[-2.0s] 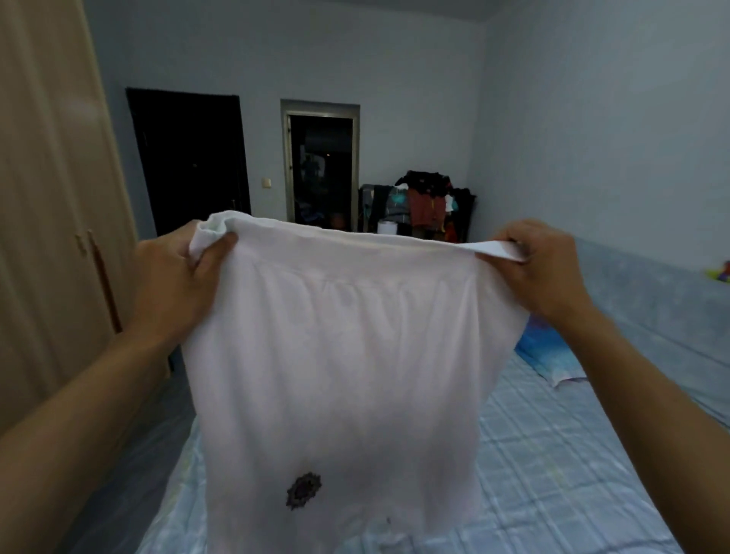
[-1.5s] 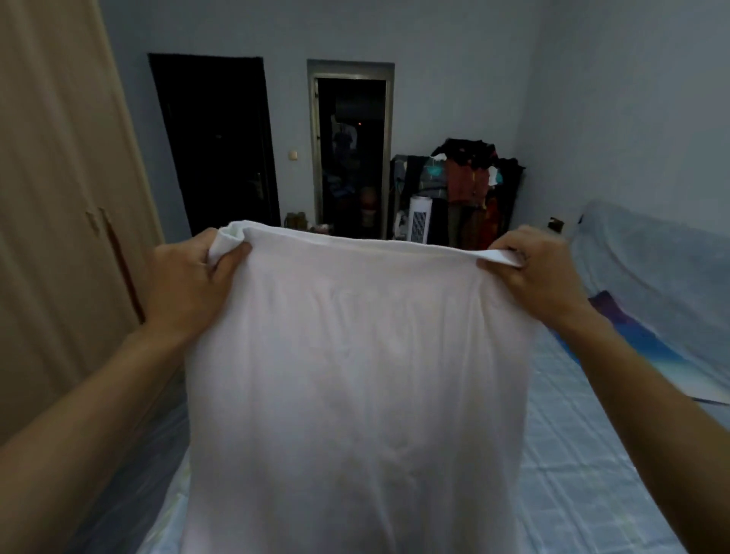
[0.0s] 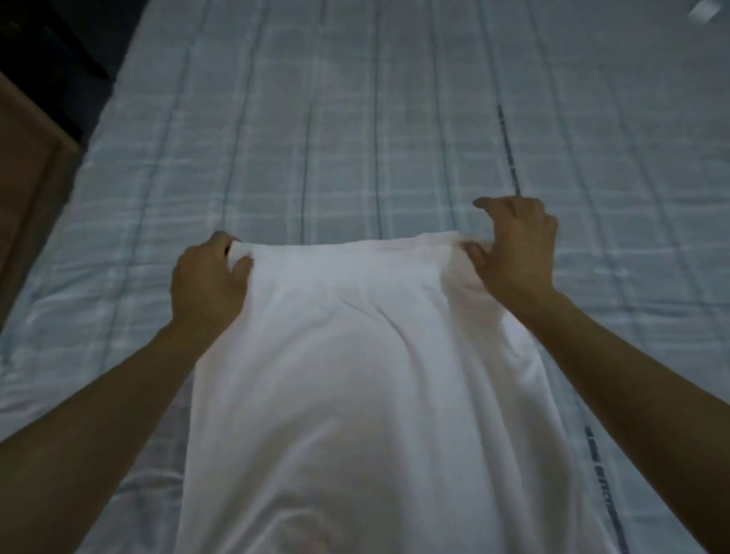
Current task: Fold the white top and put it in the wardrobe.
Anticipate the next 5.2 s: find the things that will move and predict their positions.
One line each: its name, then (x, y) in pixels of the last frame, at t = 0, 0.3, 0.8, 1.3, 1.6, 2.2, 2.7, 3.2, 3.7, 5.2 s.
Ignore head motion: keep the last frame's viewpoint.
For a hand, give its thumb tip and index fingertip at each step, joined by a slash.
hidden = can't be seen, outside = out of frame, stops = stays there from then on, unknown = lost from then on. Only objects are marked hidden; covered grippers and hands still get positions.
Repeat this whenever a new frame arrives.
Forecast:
white long-sleeved top: (376, 434) (372, 425) (367, 444) (389, 538) outside outside hidden hidden hidden hidden
left hand: (244, 257)/(233, 252) (301, 326)/(289, 296) (303, 332)/(291, 295) outside outside outside unknown
right hand: (469, 246)/(478, 209) (425, 320)/(437, 289) (425, 332)/(440, 292) outside/(485, 549) outside outside unknown

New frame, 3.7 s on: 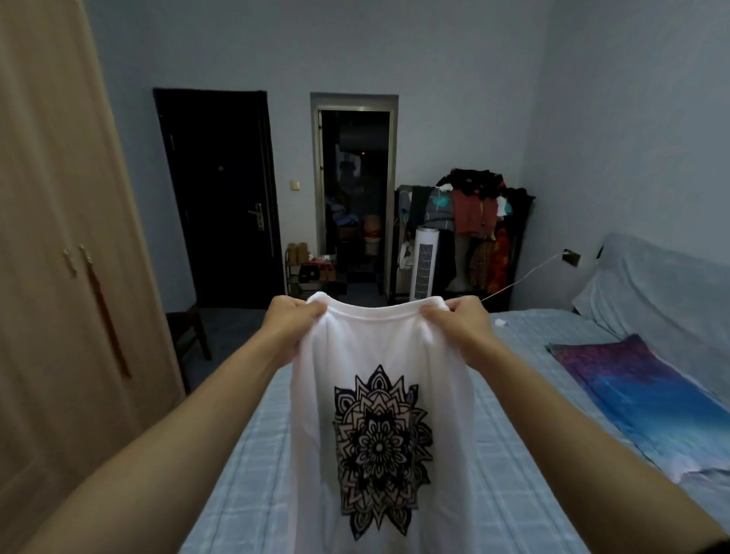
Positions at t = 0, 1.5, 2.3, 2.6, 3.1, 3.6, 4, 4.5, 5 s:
white long-sleeved top: (382, 468) (399, 456) (387, 457) (391, 442) (376, 457) (381, 425) (385, 336) (393, 376) (401, 544)
left hand: (325, 307)/(322, 320) (403, 323)/(396, 313) (368, 308)/(359, 304) (352, 285)/(345, 285) (348, 321)/(342, 319) (347, 322)/(344, 320) (356, 273)/(350, 272) (357, 351)/(350, 351) outside
right hand: (424, 308)/(431, 328) (414, 308)/(408, 304) (437, 358)/(446, 371) (446, 339)/(461, 352) (460, 375)/(463, 393) (438, 355)/(441, 367) (431, 289)/(431, 295) (440, 370)/(437, 371) outside

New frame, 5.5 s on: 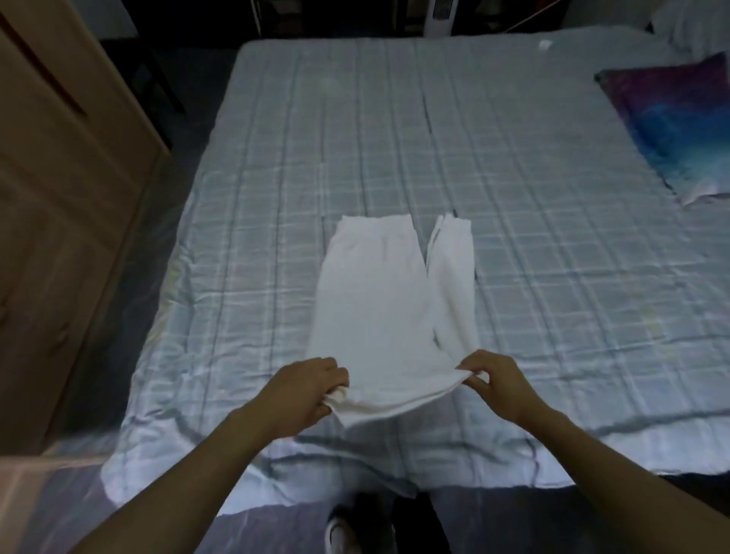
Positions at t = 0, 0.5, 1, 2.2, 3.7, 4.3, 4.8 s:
white long-sleeved top: (390, 320) (377, 360) (381, 356) (378, 318) (388, 295) (393, 282) (397, 285)
left hand: (330, 406)/(339, 393) (321, 503)/(335, 478) (356, 359)/(350, 350) (367, 274)/(361, 253) (450, 254)/(444, 246) (495, 243)/(488, 237) (524, 251)/(514, 253)
right hand: (456, 371)/(455, 374) (427, 451)/(430, 442) (403, 353)/(404, 338) (380, 271)/(392, 250) (457, 247)/(461, 246) (498, 233)/(502, 234) (508, 260)/(503, 257)

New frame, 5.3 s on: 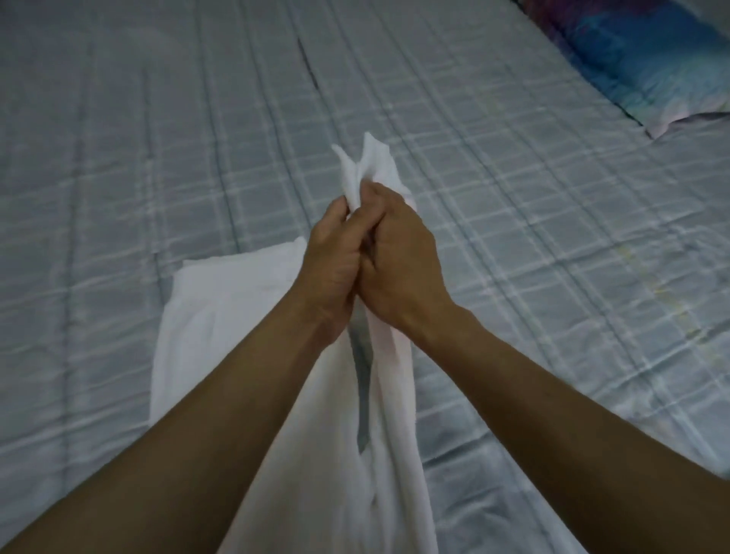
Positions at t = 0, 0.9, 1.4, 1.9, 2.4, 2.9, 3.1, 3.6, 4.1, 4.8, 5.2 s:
white long-sleeved top: (299, 445) (256, 460) (266, 442) (264, 481) (263, 519) (258, 544) (259, 548) (235, 525) (225, 402) (248, 353) (247, 355)
left hand: (380, 197)/(393, 195) (199, 310)/(192, 292) (256, 337)/(247, 298) (298, 495)/(292, 430) outside/(267, 535) outside outside outside (101, 344)/(119, 377) (144, 300)/(130, 292) (222, 330)/(212, 288)
right hand: (350, 223)/(352, 198) (235, 384)/(257, 337) (274, 433)/(286, 379) outside/(317, 490) outside outside outside outside (312, 308)/(310, 311) (310, 285)/(315, 272) (271, 341)/(276, 296)

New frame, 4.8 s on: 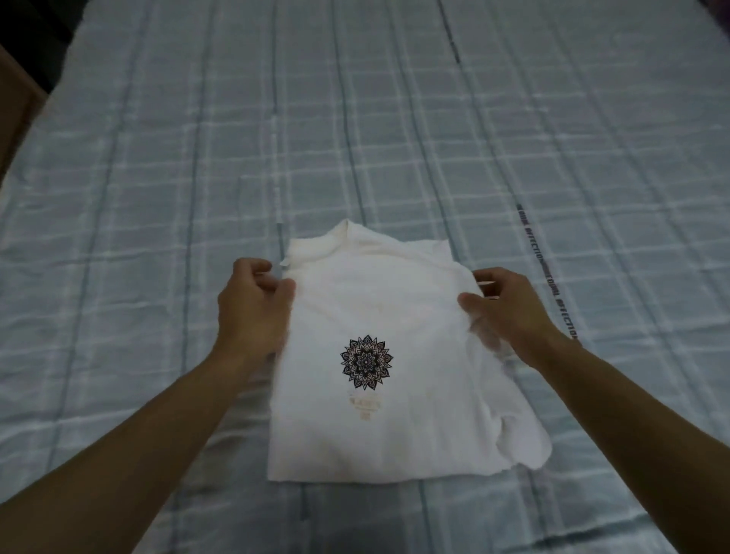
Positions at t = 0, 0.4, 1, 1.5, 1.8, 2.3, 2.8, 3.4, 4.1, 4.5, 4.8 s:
white long-sleeved top: (386, 360) (385, 363) (389, 363) (389, 370) (390, 368) (406, 481) (400, 408) (393, 367) (391, 359) (395, 364) (392, 356)
left hand: (286, 280)/(271, 266) (361, 328)/(353, 278) (363, 384)/(354, 329) (351, 506)/(352, 418) (305, 468)/(345, 425) outside (304, 389)/(307, 362) (374, 391)/(375, 333) (374, 373)/(373, 319) (373, 414)/(367, 351) (336, 427)/(363, 341)
right hand: (460, 297)/(464, 282) (416, 353)/(422, 303) (418, 399)/(428, 339) (452, 487)/(456, 410) (479, 464)/(456, 412) outside/(483, 542) (491, 380)/(490, 346) (419, 365)/(431, 313) (408, 368)/(420, 311) (409, 435)/(421, 351) (431, 400)/(423, 337)

